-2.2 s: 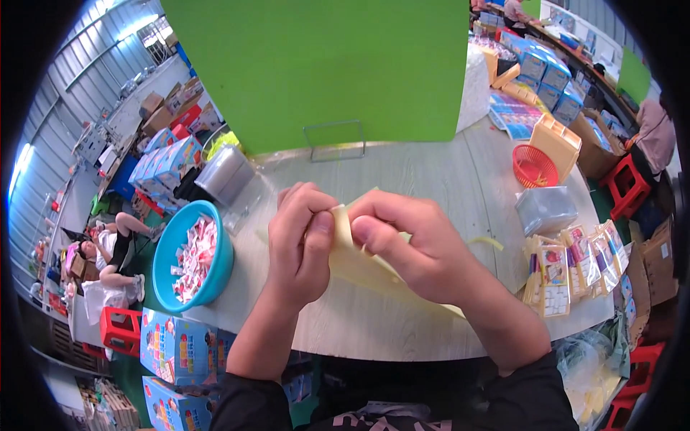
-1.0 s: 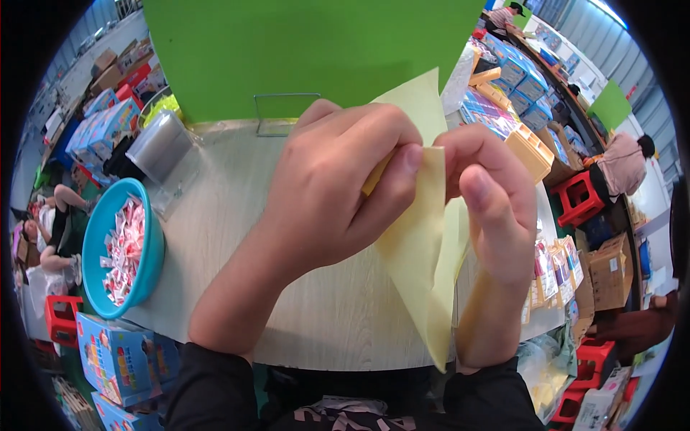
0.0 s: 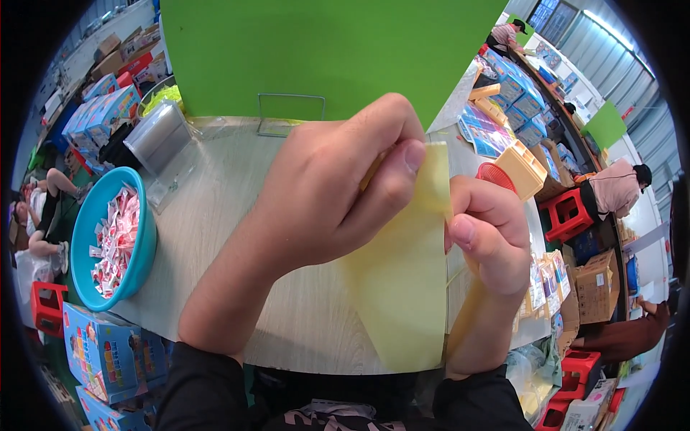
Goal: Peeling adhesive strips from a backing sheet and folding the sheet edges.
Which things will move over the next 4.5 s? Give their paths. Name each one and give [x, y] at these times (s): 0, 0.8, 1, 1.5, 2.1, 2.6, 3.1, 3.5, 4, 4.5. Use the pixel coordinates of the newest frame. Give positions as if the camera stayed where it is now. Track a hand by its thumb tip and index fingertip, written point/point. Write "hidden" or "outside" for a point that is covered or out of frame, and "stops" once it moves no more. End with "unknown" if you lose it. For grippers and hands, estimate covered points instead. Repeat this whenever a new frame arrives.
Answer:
pale yellow backing sheet: [408, 264] [397, 274] [392, 281] [381, 281] [407, 243] [434, 246] [437, 255] [437, 252] [440, 251] [444, 248]
left hand: [412, 150]/[391, 161] [395, 256]/[387, 231] [394, 271]/[388, 243] [381, 279]/[386, 248] [416, 169]/[409, 180] [428, 198]/[416, 197] [433, 210]/[418, 201] [431, 201]/[422, 202] [441, 210]/[418, 206] [447, 192]/[424, 200]
right hand: [455, 226]/[443, 237] [430, 235]/[430, 231] [423, 249]/[421, 243] [414, 253]/[411, 247] [447, 218]/[439, 212] [474, 198]/[453, 191] [464, 211]/[453, 199] [464, 213]/[456, 196] [465, 224]/[457, 211] [468, 208]/[451, 198]

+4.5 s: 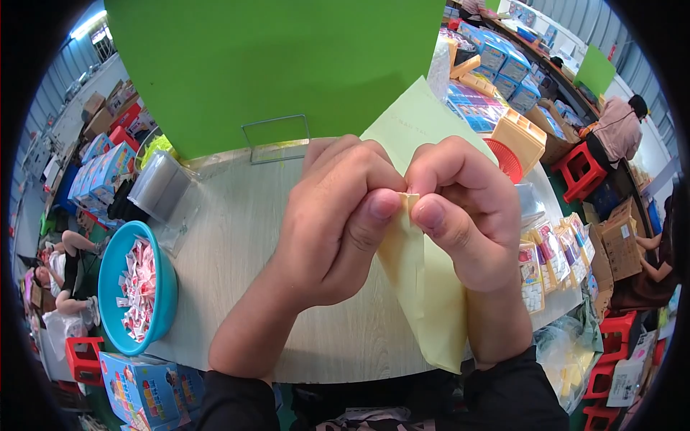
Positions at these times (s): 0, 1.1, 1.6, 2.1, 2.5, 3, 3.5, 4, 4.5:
pale yellow backing sheet: [416, 253] [412, 260] [411, 261] [406, 260] [399, 267] [388, 255] [386, 244] [382, 229] [362, 242]
left hand: [407, 195]/[392, 205] [397, 187]/[385, 201] [393, 182]/[376, 197] [377, 173]/[372, 192] [371, 167]/[367, 187] [372, 167]/[368, 183] [370, 160]/[361, 178] [360, 171]/[357, 185] [329, 144]/[333, 163]
right hand: [426, 209]/[415, 199] [410, 213]/[416, 194] [403, 230]/[404, 212] [399, 228]/[407, 213] [382, 251]/[400, 236] [387, 241]/[395, 236] [394, 239]/[395, 227] [380, 258]/[398, 240] [386, 286]/[390, 251]

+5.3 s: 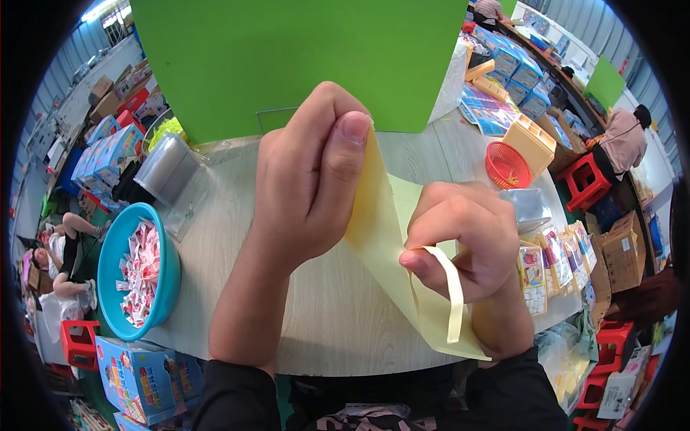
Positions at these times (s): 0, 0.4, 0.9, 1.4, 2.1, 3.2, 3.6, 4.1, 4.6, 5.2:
pale yellow backing sheet: [386, 226] [381, 226] [382, 227] [376, 215] [370, 224] [358, 219] [355, 215] [376, 207] [430, 283] [430, 283]
left hand: [351, 109]/[355, 145] [358, 111]/[355, 133] [336, 103]/[341, 130] [339, 101]/[341, 124] [317, 86]/[324, 112] [293, 79]/[304, 107] [288, 77]/[299, 105] [295, 109]/[289, 27] [409, 166]/[393, 164] [399, 166]/[361, 181]
right hand: [392, 258]/[417, 246] [386, 253]/[416, 241] [415, 282]/[415, 235] [400, 275]/[408, 265] [395, 267]/[401, 258] [393, 270]/[401, 257] [391, 270]/[398, 253] [403, 236]/[398, 235] [399, 209]/[382, 212] [394, 219]/[381, 213]

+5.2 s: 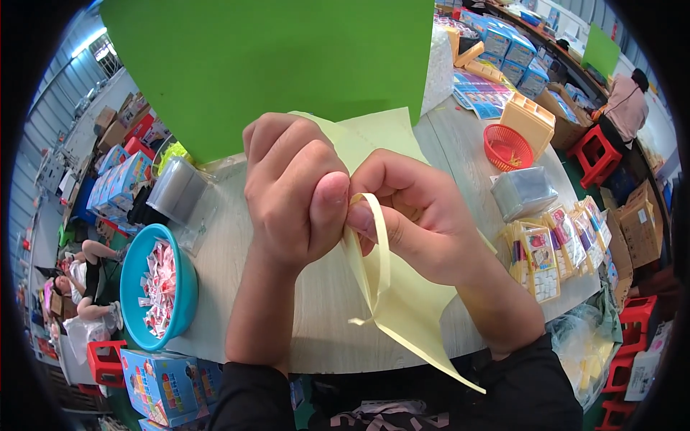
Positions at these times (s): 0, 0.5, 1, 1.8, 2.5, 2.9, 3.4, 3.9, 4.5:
pale yellow backing sheet: [401, 275] [397, 283] [392, 286] [368, 290] [350, 315] [374, 285] [381, 283] [388, 277] [387, 291]
left hand: [348, 165]/[329, 184] [346, 174]/[326, 189] [351, 267]/[317, 218] [353, 284]/[331, 254] [343, 316]/[331, 284] [351, 242]/[334, 211] [352, 234]/[343, 211] [362, 233]/[356, 217] [354, 246]/[350, 231]
right hand: [354, 215]/[349, 211] [351, 219]/[350, 212] [367, 237]/[366, 239] [368, 269]/[370, 256] [378, 294]/[375, 271] [385, 191]/[364, 197] [374, 221]/[373, 219] [390, 222]/[387, 207] [394, 227]/[380, 217]

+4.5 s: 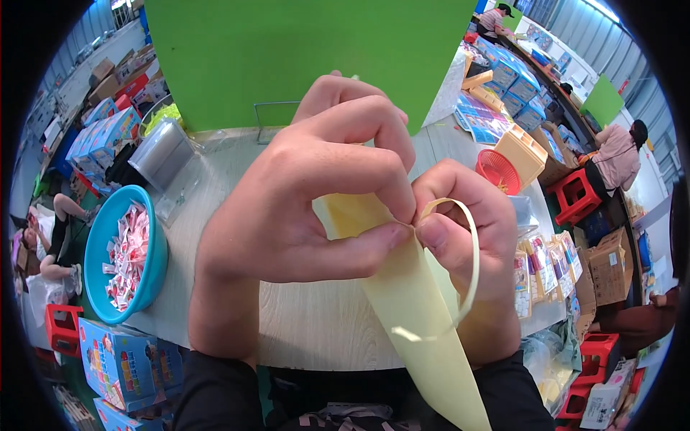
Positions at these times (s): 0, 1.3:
pale yellow backing sheet: [408, 286] [394, 297]
left hand: [374, 237]/[377, 221] [358, 249]/[359, 235]
right hand: [426, 223]/[412, 211] [398, 249]/[402, 247]

